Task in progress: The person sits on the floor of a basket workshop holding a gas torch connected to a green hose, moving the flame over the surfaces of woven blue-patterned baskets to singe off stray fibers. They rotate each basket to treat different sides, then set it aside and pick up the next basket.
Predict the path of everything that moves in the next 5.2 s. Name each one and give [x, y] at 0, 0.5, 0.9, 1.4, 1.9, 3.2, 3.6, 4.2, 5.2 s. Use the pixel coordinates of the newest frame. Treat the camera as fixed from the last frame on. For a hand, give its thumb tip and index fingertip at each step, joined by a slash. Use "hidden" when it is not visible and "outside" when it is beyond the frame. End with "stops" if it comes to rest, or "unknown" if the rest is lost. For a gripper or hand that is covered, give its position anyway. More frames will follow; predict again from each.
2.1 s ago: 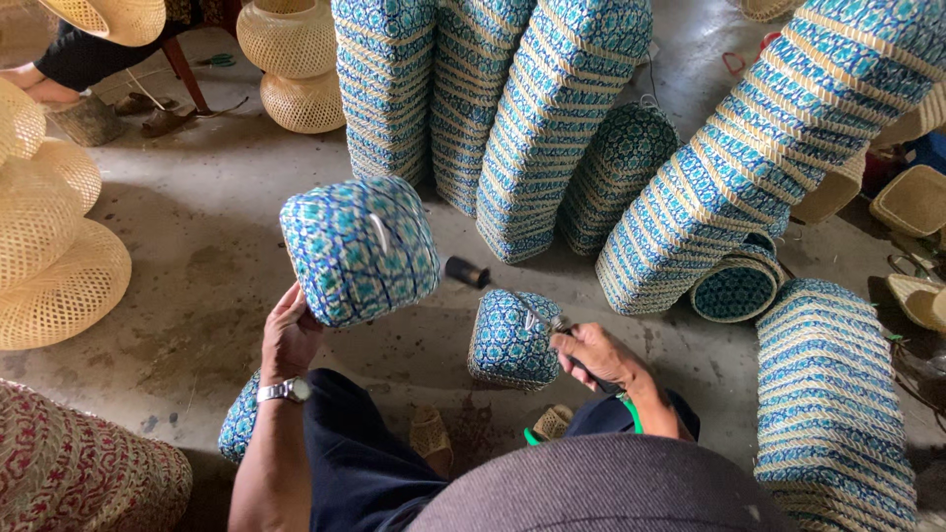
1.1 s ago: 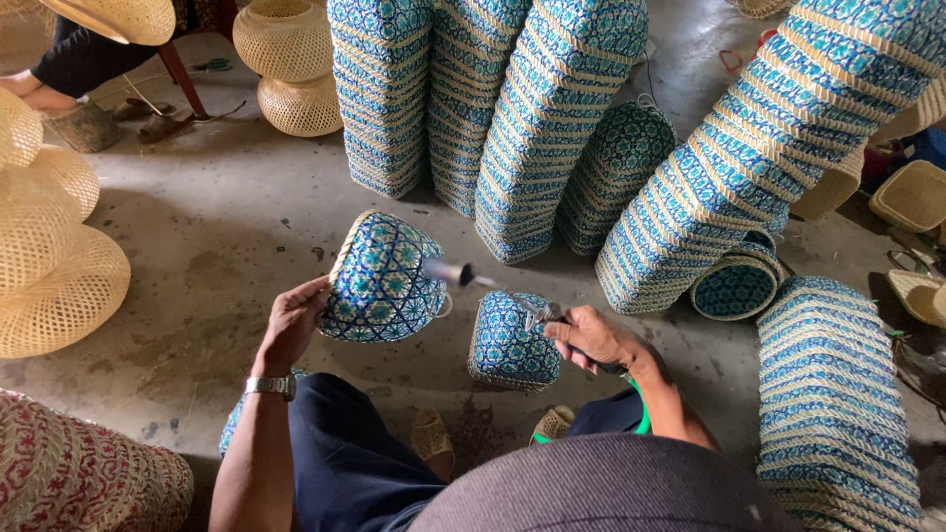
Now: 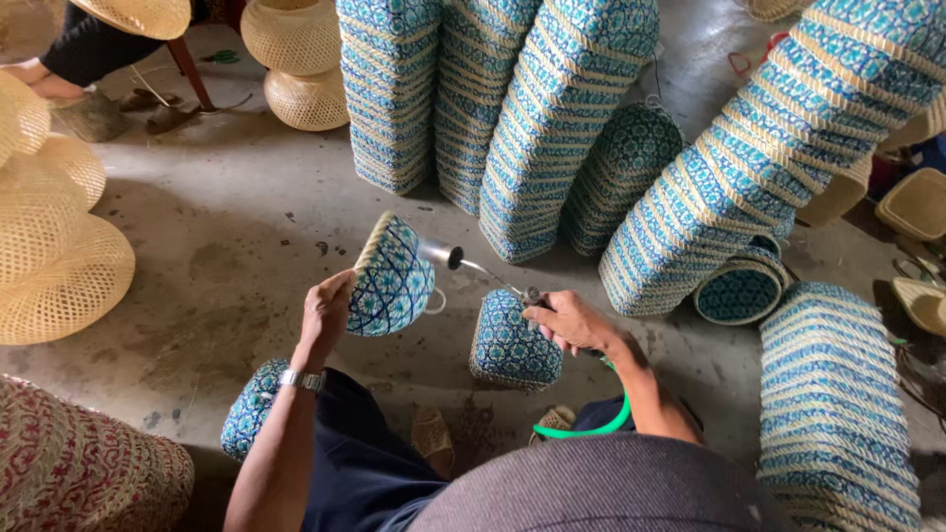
gas torch with green hose: [506, 285] [515, 287] [528, 306] [466, 285] [474, 279] [500, 282] [494, 284] [501, 286] [582, 285]
blue patterned woven basket: [389, 276] [384, 288] [375, 274] [359, 270] [309, 284] [285, 410] [278, 407] [278, 408] [264, 398]
left hand: [350, 280]/[351, 271] [331, 287]/[340, 271] [312, 295]/[327, 280] [332, 282]/[335, 268] [264, 302]/[261, 289] [238, 452]/[232, 444] [324, 409]/[241, 391] [306, 420]/[239, 374] [551, 328]/[537, 316]
right hand: [530, 313]/[540, 325] [537, 314]/[555, 332] [556, 330]/[574, 352] [487, 315]/[502, 326] [491, 308]/[501, 322] [522, 318]/[534, 336] [518, 321]/[531, 338] [525, 326]/[537, 344] [587, 332]/[583, 327]

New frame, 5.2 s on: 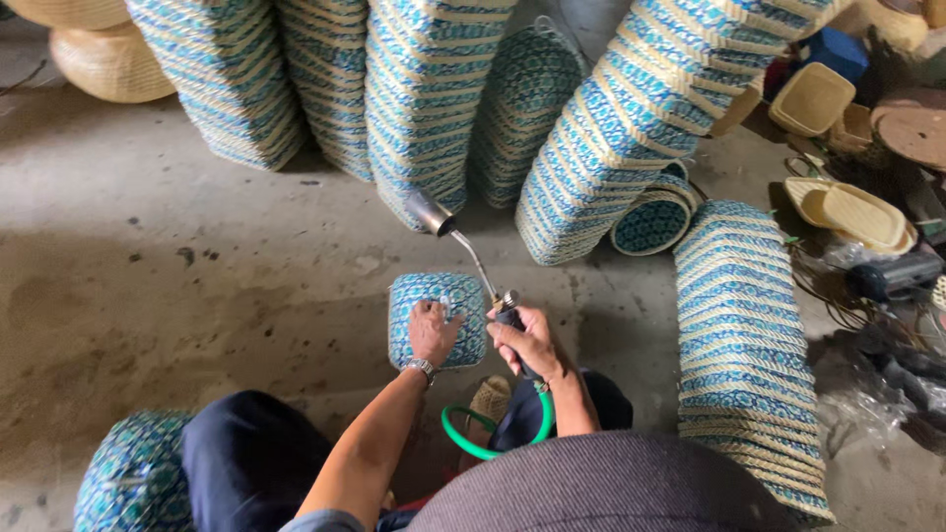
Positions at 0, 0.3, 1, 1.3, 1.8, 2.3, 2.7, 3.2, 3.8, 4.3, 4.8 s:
gas torch with green hose: [482, 273] [501, 270] [501, 269] [471, 278] [419, 320] [447, 318] [449, 316] [446, 322] [494, 304] [508, 296] [395, 308]
blue patterned woven basket: [438, 318] [435, 316] [353, 363] [332, 371] [327, 395] [340, 386] [342, 385] [348, 382] [348, 367] [339, 368] [348, 381]
blue patterned woven basket: hidden hidden hidden hidden hidden hidden hidden hidden [395, 356] [395, 354] [419, 364]
blue patterned woven basket: hidden hidden hidden hidden hidden hidden hidden [451, 355] [456, 335] [495, 333] [556, 303]
left hand: [463, 314]/[447, 303] [442, 288]/[431, 284] [277, 347]/[296, 349] [284, 351]/[287, 346] [392, 369]/[379, 337] [408, 369]/[394, 338] [414, 375]/[396, 341] [400, 362]/[372, 337] [388, 356]/[361, 329] [369, 364]/[349, 336] [386, 381]/[368, 351]
right hand: [494, 328]/[491, 320] [509, 327]/[505, 317] [478, 310]/[484, 306] [431, 321]/[445, 311] [378, 348]/[397, 345] [406, 354]/[419, 359] [408, 347]/[424, 350] [404, 357]/[418, 363] [450, 331]/[465, 330] [470, 321]/[490, 321] [368, 340]/[386, 349]

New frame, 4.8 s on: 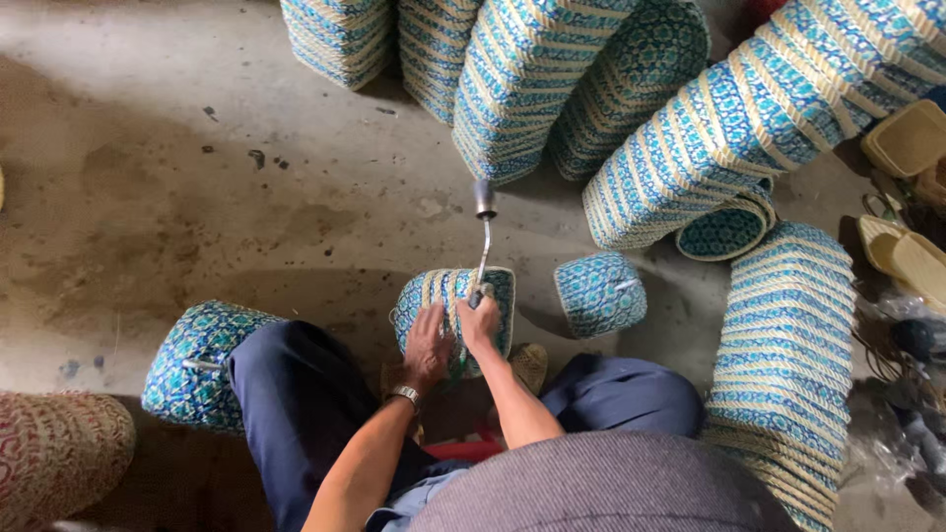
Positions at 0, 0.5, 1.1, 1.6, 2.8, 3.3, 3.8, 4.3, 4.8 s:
gas torch with green hose: [483, 259] [547, 254] [695, 247] [589, 262] [713, 250] [665, 233] [593, 233] [522, 222] [508, 280]
blue patterned woven basket: [421, 318] [430, 380] [457, 404] [432, 289] [432, 289] [410, 180] [414, 192] [411, 285] [436, 397]
blue patterned woven basket: hidden [479, 444] [512, 453] hidden hidden hidden [456, 196] [479, 291] [510, 459]
blue patterned woven basket: hidden [484, 360] [540, 329] [503, 373] [455, 310] [446, 323] stops
blue patterned woven basket: [491, 318] [500, 335] [601, 311] [531, 328] [582, 284] [561, 309] [538, 284] stops
left hand: [455, 327]/[442, 293] [455, 311]/[432, 256] [441, 354]/[438, 328] [520, 326]/[501, 280] [409, 323]/[384, 303] [414, 201]/[381, 157] [356, 197]/[357, 201] [328, 265]/[339, 261] [466, 331]/[423, 289]
right hand: [452, 283]/[467, 296] [503, 313]/[515, 321] [615, 299]/[627, 309] [539, 319]/[553, 325] [645, 276]/[658, 280] [610, 277]/[613, 283] [563, 286]/[565, 290] [492, 284]/[491, 277] [479, 343]/[488, 322]

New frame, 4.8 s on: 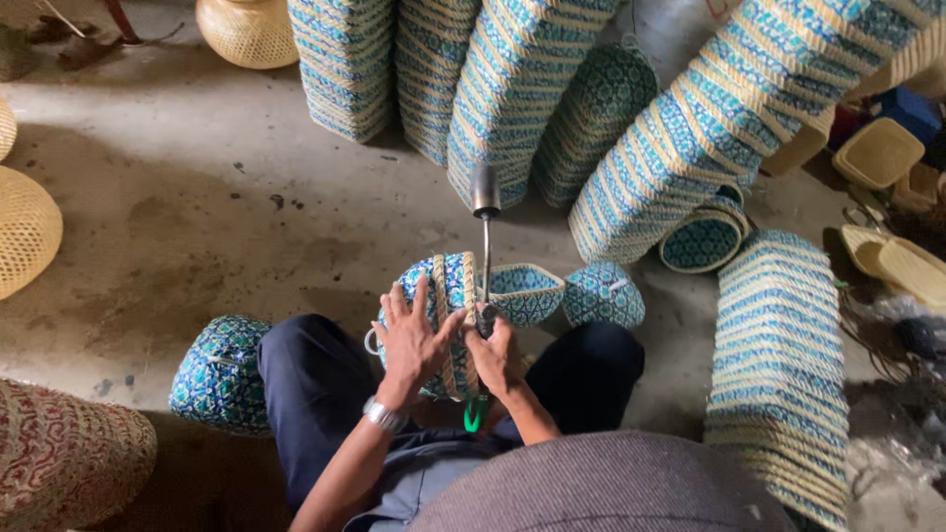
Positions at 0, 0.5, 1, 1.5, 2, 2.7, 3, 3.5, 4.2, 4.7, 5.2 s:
gas torch with green hose: [486, 266] [506, 282] [534, 253] [577, 256] [478, 283] [440, 299] [445, 289] [452, 268] [466, 249] stops
blue patterned woven basket: [414, 325] [450, 344] [459, 371] [360, 280] [320, 227] [299, 222] [315, 228] [330, 239] [347, 238] [356, 241] [364, 243]
blue patterned woven basket: [457, 325] [479, 344] [485, 295] [513, 278] [465, 214] stops
left hand: [453, 312]/[414, 279] [461, 331]/[438, 298] [426, 346]/[427, 343] [340, 332]/[330, 316] [331, 278]/[319, 271] [317, 281]/[306, 275] [325, 288]/[313, 276] [332, 290]/[327, 287] [332, 288]/[331, 281] [320, 282]/[323, 273] [324, 280]/[322, 286]
right hand: [464, 322]/[472, 305] [483, 344]/[490, 337] [509, 316]/[518, 299] [552, 295]/[561, 286] [503, 341]/[506, 326] [471, 342]/[482, 336] [473, 329]/[484, 323] [482, 310]/[498, 313] [489, 288]/[491, 292] [492, 283]/[499, 297] [490, 285]/[499, 303]

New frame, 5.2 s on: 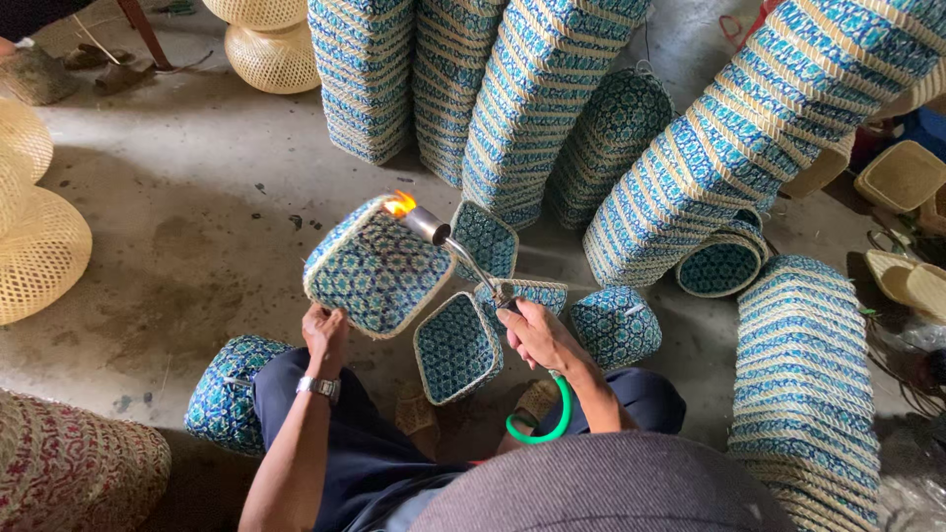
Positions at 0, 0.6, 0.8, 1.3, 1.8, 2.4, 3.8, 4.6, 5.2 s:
gas torch with green hose: [476, 270] [477, 290] [444, 284] [462, 307] [463, 302] [445, 330] [527, 266] [494, 261] [497, 273]
blue patterned woven basket: [378, 267] [393, 268] [411, 272] [385, 262] [377, 265] [376, 268] [439, 353] stops
blue patterned woven basket: [455, 347] [455, 347] [455, 347] [455, 347] [455, 347] [455, 347] [424, 331] [420, 297] [434, 367]
left hand: [338, 304]/[336, 309] [368, 308]/[366, 314] [385, 308]/[387, 310] [372, 304]/[374, 305] [377, 311]/[374, 307] [369, 313]/[365, 315] [423, 344]/[386, 310] [473, 359]/[469, 354] [420, 315]/[412, 274]
right hand: [503, 313]/[511, 331] [487, 330]/[492, 339] [463, 323]/[469, 318] [482, 346]/[490, 358] [479, 346]/[492, 356] [473, 366]/[487, 374] [523, 327]/[529, 328] [459, 311]/[489, 310] [487, 343]/[502, 337]

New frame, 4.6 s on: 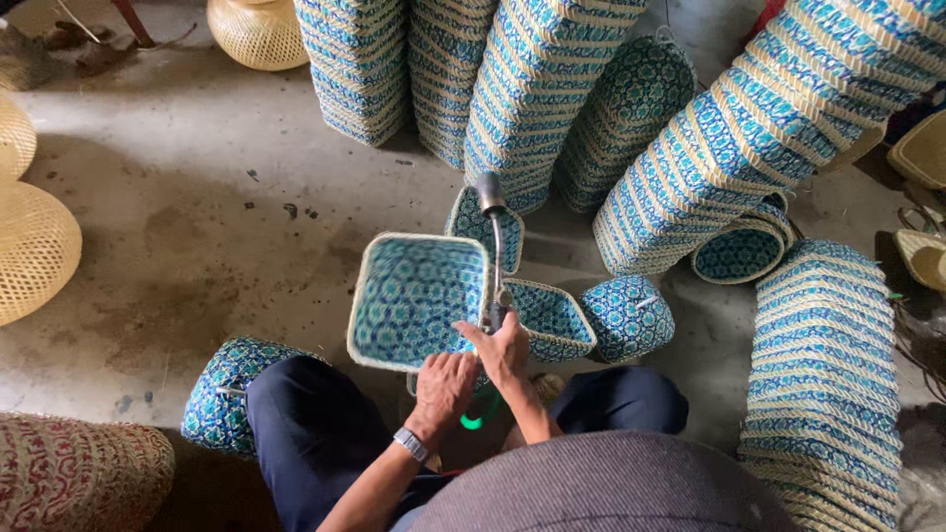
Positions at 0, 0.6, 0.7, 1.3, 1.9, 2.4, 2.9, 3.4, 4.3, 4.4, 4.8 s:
gas torch with green hose: [497, 263] [500, 276] [491, 285] [443, 323] [457, 314] [449, 320] [432, 337] [443, 333] [450, 339] [452, 335] [469, 301]
blue patterned woven basket: [418, 301] [434, 381] [432, 389] [417, 312] [397, 317] [402, 296] [394, 289] [363, 282] [353, 283] stops
left hand: [475, 367]/[471, 362] [417, 325]/[408, 281] [401, 318]/[400, 299] [373, 335]/[369, 321] [362, 348]/[358, 327] [381, 338]/[374, 321] [376, 334]/[364, 322] [359, 336]/[337, 320] [349, 340]/[327, 321] [350, 338]/[329, 321] [358, 338]/[334, 325]
right hand: [459, 318]/[491, 316] [490, 354]/[506, 345] [486, 356]/[500, 348] [463, 372]/[480, 375] [471, 361]/[488, 362] [453, 355]/[477, 365] [443, 364]/[467, 365] [461, 374]/[482, 376] [481, 376]/[502, 375] [483, 378]/[505, 376] [489, 348]/[508, 348]

